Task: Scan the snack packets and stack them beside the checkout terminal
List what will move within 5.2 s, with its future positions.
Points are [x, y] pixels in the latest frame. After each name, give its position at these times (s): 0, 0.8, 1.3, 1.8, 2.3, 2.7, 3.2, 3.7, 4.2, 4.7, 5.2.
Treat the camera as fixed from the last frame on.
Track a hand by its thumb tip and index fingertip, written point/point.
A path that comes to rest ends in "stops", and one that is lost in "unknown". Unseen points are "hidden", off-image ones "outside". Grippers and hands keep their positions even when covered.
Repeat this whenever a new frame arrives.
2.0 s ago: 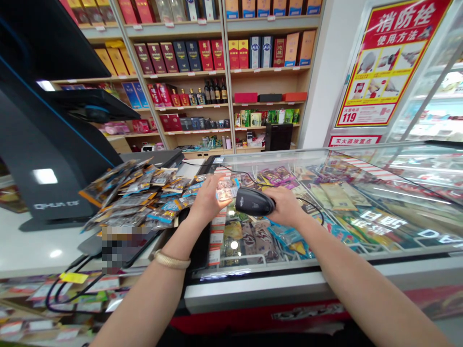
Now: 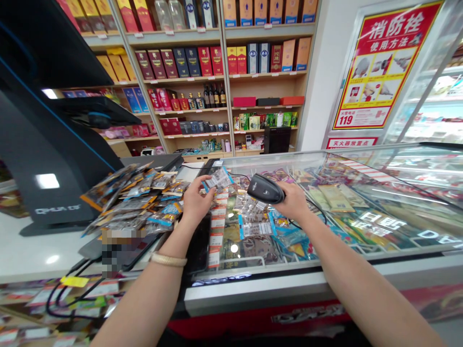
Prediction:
blue-edged snack packet: [218, 180] [238, 194] [258, 215] stops
pale clear snack packet: hidden hidden hidden [209, 188] [219, 177] [229, 181] [233, 184] [259, 209] stops
orange-edged snack packet: hidden hidden hidden hidden hidden hidden hidden hidden [204, 200] [227, 194] [231, 197]
left hand: [212, 188]/[210, 179] [234, 202]/[236, 188] [219, 200]/[222, 199] [205, 197]/[206, 181] [219, 191]/[208, 168] [226, 195]/[216, 173] [231, 197]/[222, 174] [226, 204]/[227, 192] [208, 206]/[199, 195] [224, 205]/[225, 182] [229, 208]/[230, 186]

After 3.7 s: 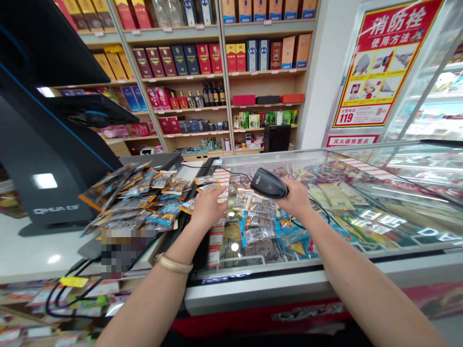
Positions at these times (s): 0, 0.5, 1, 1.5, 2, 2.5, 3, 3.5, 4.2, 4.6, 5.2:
black barcode scanner: [269, 184] [269, 185] [263, 193] [262, 193] [267, 187] [267, 187] [265, 189] [262, 193] [266, 187] stops
orange-edged snack packet: hidden [203, 199] [226, 193] [231, 196] [260, 214] stops
orange-edged snack packet: hidden hidden hidden hidden hidden [216, 199] [216, 189] [227, 190] [239, 200] [247, 203] [247, 203]
left hand: [226, 203]/[226, 191] [207, 205]/[199, 194] [224, 204]/[224, 181] [228, 207]/[230, 184] [234, 208]/[236, 192] [216, 207]/[212, 193] [207, 184]/[217, 182] [228, 197]/[229, 185] [232, 199]/[234, 192] [234, 191]/[232, 187] [226, 195]/[219, 182]
right hand: [273, 195]/[272, 188] [272, 195]/[272, 189] [267, 201]/[266, 195] [265, 202]/[264, 194] [269, 197]/[269, 189] [269, 197]/[269, 189] [268, 199]/[267, 190] [267, 202]/[263, 192] [267, 198]/[267, 189] [271, 193]/[269, 183] [271, 194]/[269, 186]

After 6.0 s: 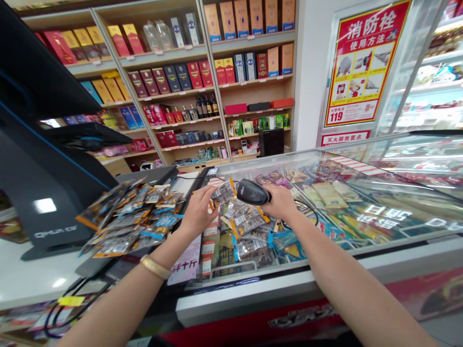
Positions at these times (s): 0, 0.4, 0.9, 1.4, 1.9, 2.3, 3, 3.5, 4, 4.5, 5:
black barcode scanner: [254, 193] [256, 189] [255, 190] [255, 192] [255, 191] [257, 191] [256, 195] [254, 197] [262, 189] stops
orange-edged snack packet: [223, 194] [229, 199] [237, 207] [237, 207] [237, 207] [237, 207] [237, 207] hidden hidden hidden hidden
orange-edged snack packet: [200, 191] [200, 191] [209, 189] [206, 191] [190, 184] [193, 196] [213, 193] [220, 198] [234, 206] stops
blue-edged snack packet: hidden hidden hidden hidden hidden hidden [167, 221] [167, 221] [167, 221] [176, 215] [184, 210]
left hand: [215, 206]/[218, 189] [223, 209]/[221, 191] [212, 196]/[209, 186] [206, 198]/[202, 190] [199, 183]/[191, 180] [177, 185]/[193, 186] [220, 199]/[219, 192] [225, 206]/[226, 195] [231, 213]/[236, 198] [187, 220]/[182, 204] [189, 218]/[187, 202]

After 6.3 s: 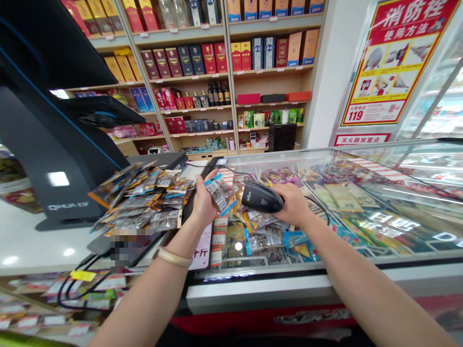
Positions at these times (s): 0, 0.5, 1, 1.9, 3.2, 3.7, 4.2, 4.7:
black barcode scanner: [262, 198] [259, 200] [268, 191] stops
blue-edged snack packet: [221, 193] [225, 194] [236, 201] [228, 206] stops
orange-edged snack packet: hidden hidden hidden [178, 210] [234, 192] stops
tan-edged snack packet: hidden hidden hidden hidden hidden hidden [117, 176] [107, 156]
left hand: [197, 172]/[218, 170] [209, 174]/[228, 175] [247, 214]/[242, 189] [169, 221]/[182, 205] [234, 202]/[230, 182] [190, 180]/[190, 173] [119, 181]/[115, 180] [97, 160]/[90, 162]

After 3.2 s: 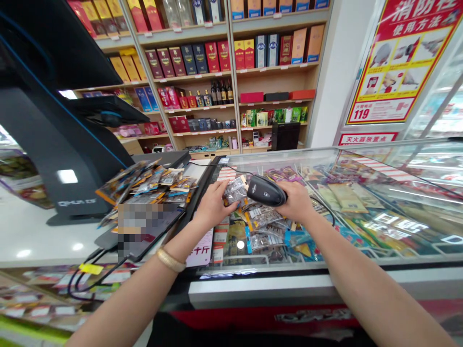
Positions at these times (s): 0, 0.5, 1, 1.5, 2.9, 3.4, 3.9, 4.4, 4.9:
black barcode scanner: [266, 191] [270, 189] [269, 190] [269, 190] [274, 181] [277, 181] [275, 184] stops
tan-edged snack packet: hidden hidden [122, 174] [113, 154] [236, 182] [257, 195] stops
blue-edged snack packet: hidden hidden hidden hidden hidden hidden [125, 180] [124, 180] [131, 164]
left hand: [235, 201]/[232, 181] [193, 178]/[193, 172] [125, 179]/[121, 178] [104, 158]/[97, 160] [219, 194]/[222, 200] [236, 198]/[250, 194] [127, 186]/[121, 181] [112, 186]/[108, 192] [115, 166]/[109, 170]
right hand: [273, 201]/[269, 191] [275, 199]/[272, 190] [275, 200]/[271, 190] [273, 199]/[270, 189] [276, 193]/[276, 183] [279, 192]/[279, 183] [277, 195]/[278, 187] stops

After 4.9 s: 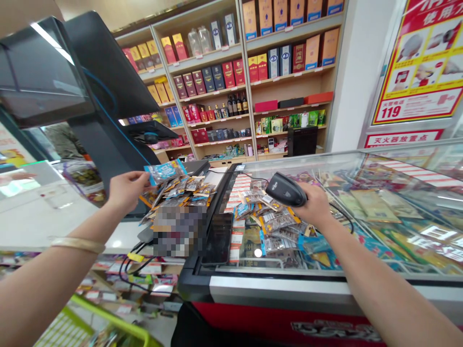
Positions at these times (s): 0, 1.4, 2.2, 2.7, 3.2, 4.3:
black barcode scanner: [287, 191] [275, 202] [290, 189] [287, 191] [285, 194] [278, 199]
blue-edged snack packet: [166, 173] [237, 190] [252, 190] [254, 197] [254, 197] hidden
orange-edged snack packet: hidden [155, 191] [155, 191] [154, 189] [153, 191] [226, 194]
left hand: [154, 175]/[150, 178] [224, 183]/[225, 187] [245, 184]/[253, 185] [159, 185]/[151, 182] [156, 194]/[144, 199] [210, 207]/[217, 207]
right hand: [289, 200]/[288, 192] [282, 210]/[275, 199] [292, 199]/[292, 192] [291, 202]/[289, 193] [289, 204]/[287, 196] [283, 207]/[279, 197]

